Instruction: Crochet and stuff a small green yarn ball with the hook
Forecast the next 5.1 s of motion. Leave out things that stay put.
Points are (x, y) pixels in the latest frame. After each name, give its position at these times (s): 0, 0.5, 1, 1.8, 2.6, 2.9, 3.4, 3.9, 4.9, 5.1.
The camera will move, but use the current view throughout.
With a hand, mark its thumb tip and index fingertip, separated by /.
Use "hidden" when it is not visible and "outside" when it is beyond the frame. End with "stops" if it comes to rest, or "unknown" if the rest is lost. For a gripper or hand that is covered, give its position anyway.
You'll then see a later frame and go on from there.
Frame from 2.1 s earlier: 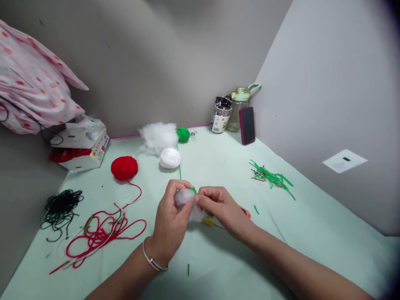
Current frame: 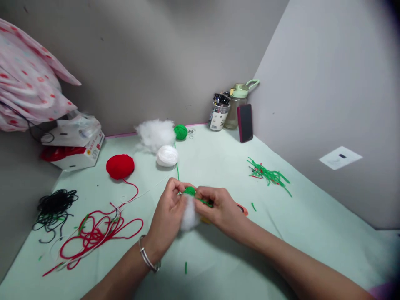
small green crochet piece: (190, 192) (191, 190) (195, 184) (187, 190) (196, 189) (189, 195) (191, 191) (193, 190) stops
small wad of white stuffing: (189, 213) (189, 212) (196, 205) (186, 212) (199, 210) (191, 220) (195, 208) (194, 204) stops
right hand: (194, 205)/(204, 211) (194, 206)/(203, 214) (200, 193)/(212, 202) (204, 191)/(212, 194) (202, 194)/(209, 203) (196, 210)/(202, 214) (197, 200)/(203, 207) (198, 200)/(202, 204) (196, 198)/(204, 206) (199, 197)/(207, 206)

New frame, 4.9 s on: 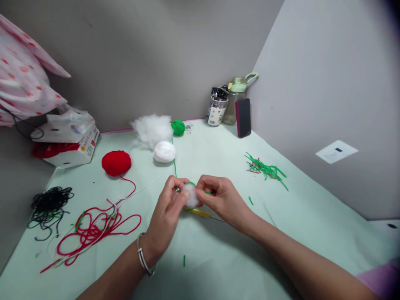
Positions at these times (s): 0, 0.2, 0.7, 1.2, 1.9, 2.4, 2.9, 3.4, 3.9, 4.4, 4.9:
small green crochet piece: (192, 185) (192, 185) (185, 188) (187, 188) (194, 192) (186, 189) (191, 185) (184, 188) (186, 188) (191, 186) (185, 187)
small wad of white stuffing: (191, 196) (193, 197) (184, 199) (182, 195) (187, 189) (178, 193) (187, 194) (180, 194) (182, 196) (187, 193) (180, 196)
left hand: (187, 187)/(186, 193) (192, 185)/(184, 192) (188, 188)/(178, 194) (190, 188)/(180, 192) (196, 189)/(190, 192) (185, 195)/(179, 193) (190, 187)/(183, 192) (185, 188)/(177, 192) (189, 188)/(180, 193) (195, 190)/(187, 192) (189, 192)/(179, 193)
right hand: (194, 193)/(202, 201) (197, 192)/(205, 200) (192, 201)/(194, 208) (194, 194)/(196, 206) (193, 189)/(201, 198) (184, 196)/(194, 208) (193, 192)/(199, 202) (189, 194)/(194, 202) (192, 194)/(196, 198) (195, 189)/(201, 201) (183, 194)/(194, 203)

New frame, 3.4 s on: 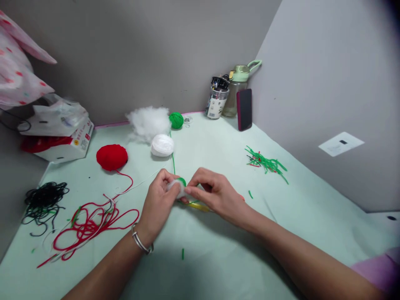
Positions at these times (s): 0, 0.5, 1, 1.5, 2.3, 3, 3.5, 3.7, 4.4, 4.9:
small green crochet piece: (181, 182) (183, 182) (189, 180) (183, 181) (183, 183) (184, 187) (183, 185) (184, 185) (190, 188) (184, 187)
small wad of white stuffing: (177, 188) (180, 190) (184, 187) (177, 190) (178, 191) (176, 190) (180, 195) (179, 194) (185, 196) (179, 198)
left hand: (183, 182)/(174, 186) (186, 182)/(178, 187) (193, 184)/(185, 186) (187, 186)/(176, 188) (184, 182)/(176, 185) (187, 186)/(180, 184) (186, 183)/(179, 188) (186, 184)/(179, 188) (194, 187)/(186, 191) (185, 186)/(179, 191)
right hand: (187, 188)/(192, 196) (190, 188)/(194, 192) (193, 183)/(199, 195) (180, 188)/(192, 198) (185, 197)/(190, 200) (187, 194)/(190, 205) (191, 188)/(196, 182) (188, 192)/(192, 190) (189, 190)/(198, 203) (188, 196)/(197, 200)

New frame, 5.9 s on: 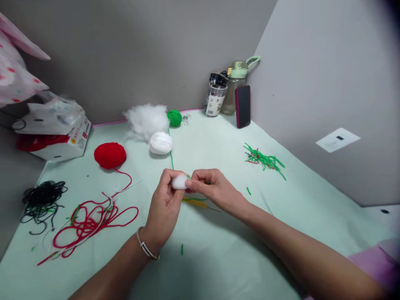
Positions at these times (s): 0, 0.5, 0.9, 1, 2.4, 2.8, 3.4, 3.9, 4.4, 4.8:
small green crochet piece: (188, 179) (186, 178) (179, 180) (177, 178) (190, 171) (200, 207) (189, 220) (187, 216) (184, 222) (183, 210)
small wad of white stuffing: (180, 182) (186, 188) (172, 185) (171, 184) (188, 183) (200, 219) (189, 232) (189, 229) (183, 234) (184, 222)
left hand: (189, 184)/(184, 181) (191, 179)/(187, 176) (183, 177)/(176, 176) (179, 175)/(173, 175) (187, 173)/(186, 178) (211, 220)/(193, 211) (200, 226)/(190, 208) (194, 223)/(189, 213) (192, 219)/(187, 216) (185, 215)/(180, 208)
right hand: (183, 183)/(197, 193) (191, 184)/(198, 192) (182, 190)/(187, 201) (181, 188)/(182, 199) (187, 176)/(203, 188) (198, 210)/(212, 221) (201, 231)/(209, 238) (195, 221)/(200, 234) (194, 229)/(195, 245) (191, 222)/(197, 230)

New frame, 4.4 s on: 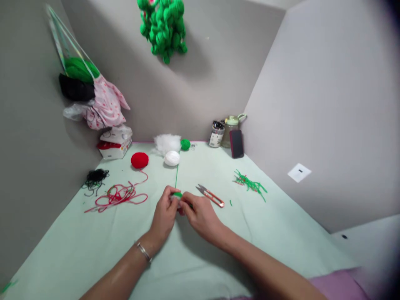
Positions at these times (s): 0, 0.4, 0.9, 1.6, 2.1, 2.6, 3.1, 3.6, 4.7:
right hand: (183, 202)/(181, 211) (182, 199)/(184, 204) (184, 198)/(187, 204) (182, 199)/(190, 206) (179, 201)/(183, 210) (183, 194)/(188, 196) (183, 197)/(188, 205) (181, 196)/(186, 207) (181, 202)/(181, 212)

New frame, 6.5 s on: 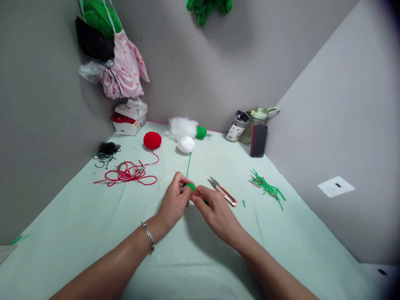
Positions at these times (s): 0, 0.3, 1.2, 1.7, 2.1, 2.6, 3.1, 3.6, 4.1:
left hand: (195, 188)/(189, 187) (194, 183)/(188, 183) (195, 189)/(192, 186) (192, 187)/(191, 187) (193, 189)/(190, 187) (199, 187)/(194, 184) (193, 190)/(191, 188) (197, 189)/(193, 188) (185, 187)/(179, 180)
right hand: (193, 197)/(193, 207) (200, 188)/(206, 198) (196, 193)/(196, 204) (197, 187)/(201, 195) (192, 193)/(197, 199) (197, 186)/(199, 199) (194, 196)/(195, 203) (195, 190)/(198, 201) (192, 192)/(195, 200)

